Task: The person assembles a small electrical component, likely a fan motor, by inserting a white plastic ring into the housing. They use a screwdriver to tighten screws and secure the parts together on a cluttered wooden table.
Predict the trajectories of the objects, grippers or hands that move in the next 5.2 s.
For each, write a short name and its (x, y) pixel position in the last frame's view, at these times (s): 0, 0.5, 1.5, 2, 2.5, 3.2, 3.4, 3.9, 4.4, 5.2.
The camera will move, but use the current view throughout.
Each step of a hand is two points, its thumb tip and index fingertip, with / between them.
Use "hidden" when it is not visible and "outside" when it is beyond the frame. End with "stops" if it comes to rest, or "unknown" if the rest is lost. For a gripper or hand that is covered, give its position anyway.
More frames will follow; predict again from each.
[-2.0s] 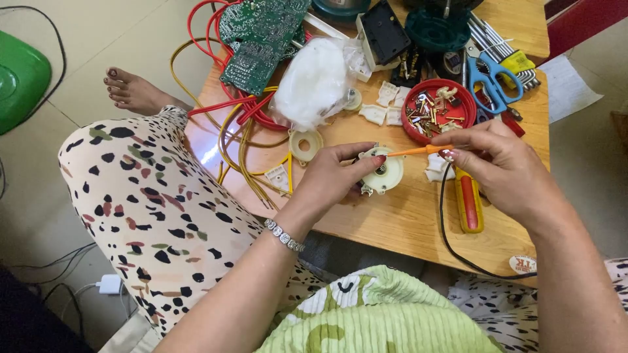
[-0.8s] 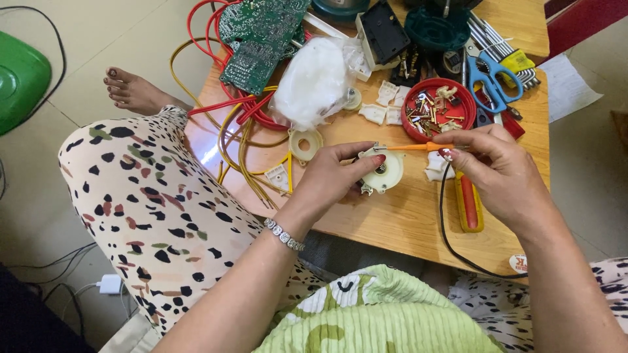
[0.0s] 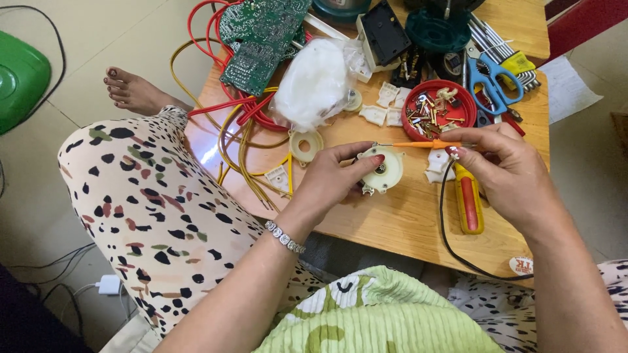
small orange screwdriver: (424, 144) (416, 145) (411, 147) (410, 148) (415, 153) (414, 165) (420, 159) (428, 141) (404, 152) (412, 120)
round white plastic motor cap: (382, 168) (369, 157) (371, 160) (372, 161) (375, 161) (373, 159) (369, 152) (368, 149) (375, 150) (387, 143)
small electric motor: (370, 176) (356, 158) (351, 154) (352, 154) (355, 152) (356, 149) (350, 143) (356, 157) stops
left hand: (379, 162)/(375, 149) (366, 151)/(361, 137) (368, 153)/(362, 139) (370, 154)/(364, 139) (373, 157)/(366, 134) (372, 155)/(365, 129) (367, 147)/(356, 127) (362, 144)/(354, 132) (369, 145)/(356, 138) (341, 121)/(354, 138)
right hand: (459, 150)/(446, 139) (453, 157)/(439, 143) (443, 158)/(432, 144) (442, 159)/(433, 145) (448, 165)/(439, 151) (434, 182)/(432, 164) (445, 178)/(441, 158) (458, 157)/(449, 141) (409, 166)/(400, 146) (402, 145)/(406, 132)

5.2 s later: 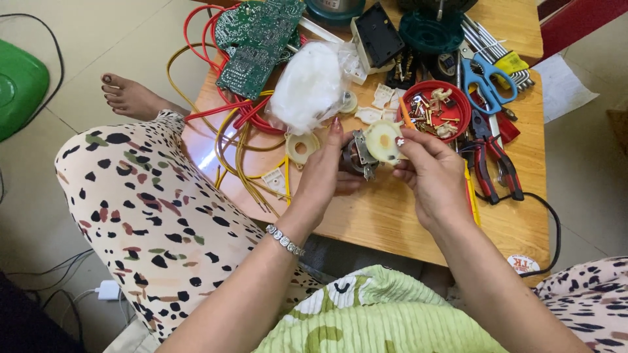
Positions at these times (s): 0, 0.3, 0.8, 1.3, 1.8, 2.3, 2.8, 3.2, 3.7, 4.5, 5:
small orange screwdriver: (407, 118) (438, 117) (425, 140) (422, 145) (413, 148) (411, 150) (403, 158) (411, 170) (395, 167) (394, 156) (396, 150)
round white plastic motor cap: (384, 141) (412, 143) (395, 174) (389, 169) (388, 165) (388, 171) (363, 180) (358, 171) (368, 181) (370, 185) (364, 176)
small electric motor: (357, 155) (368, 154) (364, 131) (380, 132) (375, 131) stops
left hand: (336, 120)/(350, 137) (356, 143)/(355, 136) (372, 140)/(356, 114) (378, 137)/(382, 117) (368, 157)/(363, 149) (376, 171)/(366, 166) (361, 161)/(351, 158) (351, 166)/(346, 154) (364, 171)/(362, 161) (365, 177)/(366, 164) (355, 171)/(360, 155)
right hand: (398, 143)/(402, 130) (428, 144)/(431, 133) (412, 171)/(412, 159) (408, 171)/(406, 156) (402, 171)/(400, 160) (405, 177)/(399, 165) (414, 185)/(408, 166) (420, 188)/(417, 170) (408, 185)/(405, 173) (387, 183)/(386, 178) (399, 169)/(400, 164)

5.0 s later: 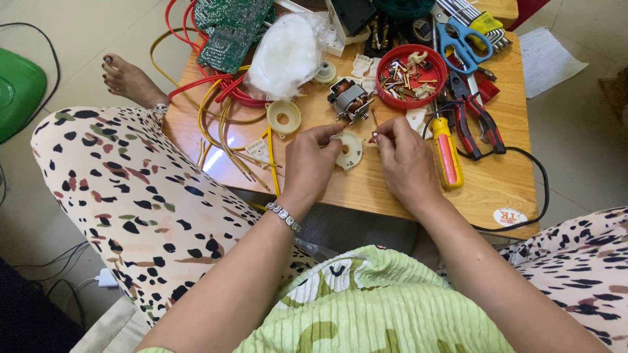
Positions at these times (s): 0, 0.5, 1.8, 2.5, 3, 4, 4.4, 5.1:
small orange screwdriver: (376, 121) (378, 126) (399, 122) (400, 122) (402, 122) (380, 111) (370, 106) hidden
round white plastic motor cap: (347, 150) (349, 147) (349, 131) (358, 133) (355, 136) (351, 138) (363, 131) (376, 118)
left hand: (337, 145)/(343, 129) (339, 142)/(345, 125) (337, 138)/(349, 117) (347, 139)/(358, 119) (343, 134)/(351, 114) (346, 130)/(347, 112) (361, 128)/(357, 107) (368, 124)/(365, 108)
right hand: (381, 139)/(381, 135) (363, 155)/(360, 148) (368, 150)/(370, 147) (362, 152)/(363, 147) (367, 147)/(369, 144) (379, 131)/(379, 130) (375, 133)/(378, 118) (390, 123)/(392, 119)

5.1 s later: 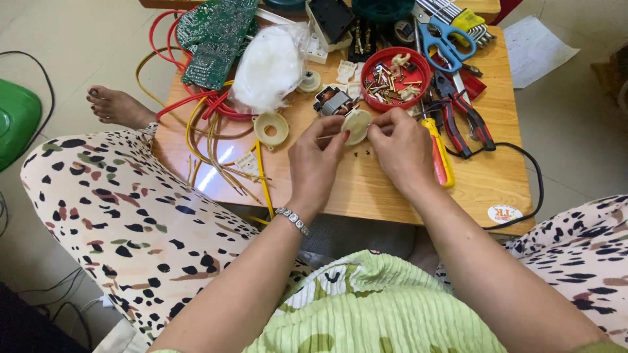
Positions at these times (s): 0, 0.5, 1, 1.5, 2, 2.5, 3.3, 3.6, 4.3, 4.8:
round white plastic motor cap: (356, 126) (350, 120) (344, 121) (337, 121) stops
tiny dark screw: (355, 154) (355, 154) (355, 154) (355, 154) (355, 154) (355, 142) (356, 122) hidden hidden hidden
left hand: (348, 134)/(343, 118) (344, 127)/(341, 115) (336, 124)/(331, 110) (328, 123)/(327, 105) (336, 133)/(325, 103) (327, 134)/(315, 110) (331, 132)/(318, 116) (330, 132)/(319, 124) stops
right hand: (371, 131)/(374, 126) (361, 132)/(364, 125) (358, 135)/(358, 130) (355, 134)/(354, 130) (374, 146)/(373, 140) (362, 157)/(363, 151) (364, 133)/(358, 122) (357, 130)/(356, 121) (353, 129)/(353, 104) (357, 125)/(359, 93)

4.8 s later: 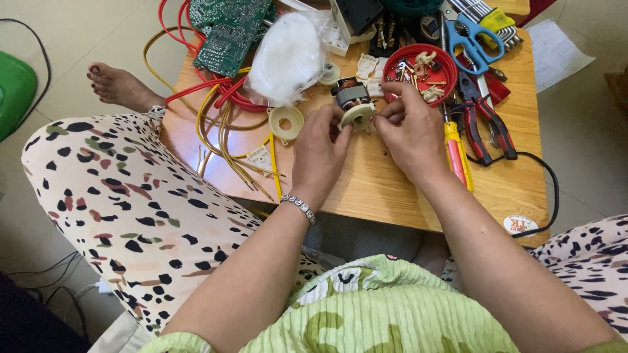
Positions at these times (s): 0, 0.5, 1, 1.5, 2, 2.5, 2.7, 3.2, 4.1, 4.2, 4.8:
left hand: (351, 129)/(343, 120) (352, 126)/(343, 113) (347, 119)/(346, 111) (348, 119)/(347, 111) (345, 118)/(347, 110) (343, 114)/(343, 106) (345, 115)/(341, 107) (346, 120)/(342, 111) (352, 126)/(346, 120) (352, 128)/(346, 120) (352, 123)/(341, 116)
right hand: (378, 122)/(383, 88) (377, 124)/(386, 89) (373, 134)/(383, 98) (370, 135)/(379, 99) (370, 133)/(377, 102) (373, 129)/(374, 112) (376, 128)/(374, 117) (380, 125)/(376, 117) (381, 119)/(378, 114) stops

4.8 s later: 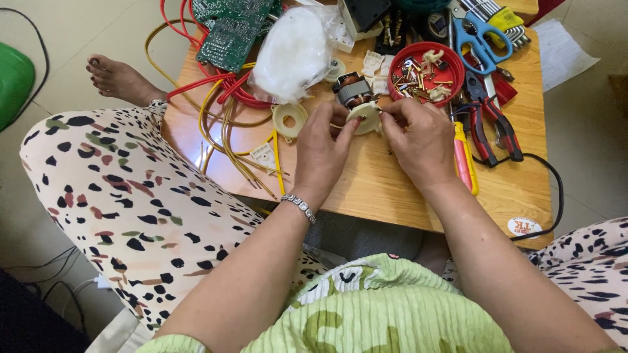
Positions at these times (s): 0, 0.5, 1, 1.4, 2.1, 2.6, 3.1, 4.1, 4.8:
round white plastic motor cap: (364, 119) (363, 116) (361, 111) (362, 111) (367, 104) (370, 104) (368, 103) (364, 110) (362, 107)
left hand: (357, 121)/(347, 114) (353, 119)/(347, 114) (350, 120)/(344, 111) (349, 120)/(344, 110) (370, 111)/(371, 88) (371, 109)/(374, 94) (370, 111)/(367, 97) (363, 118)/(365, 104) (366, 112)/(366, 100)

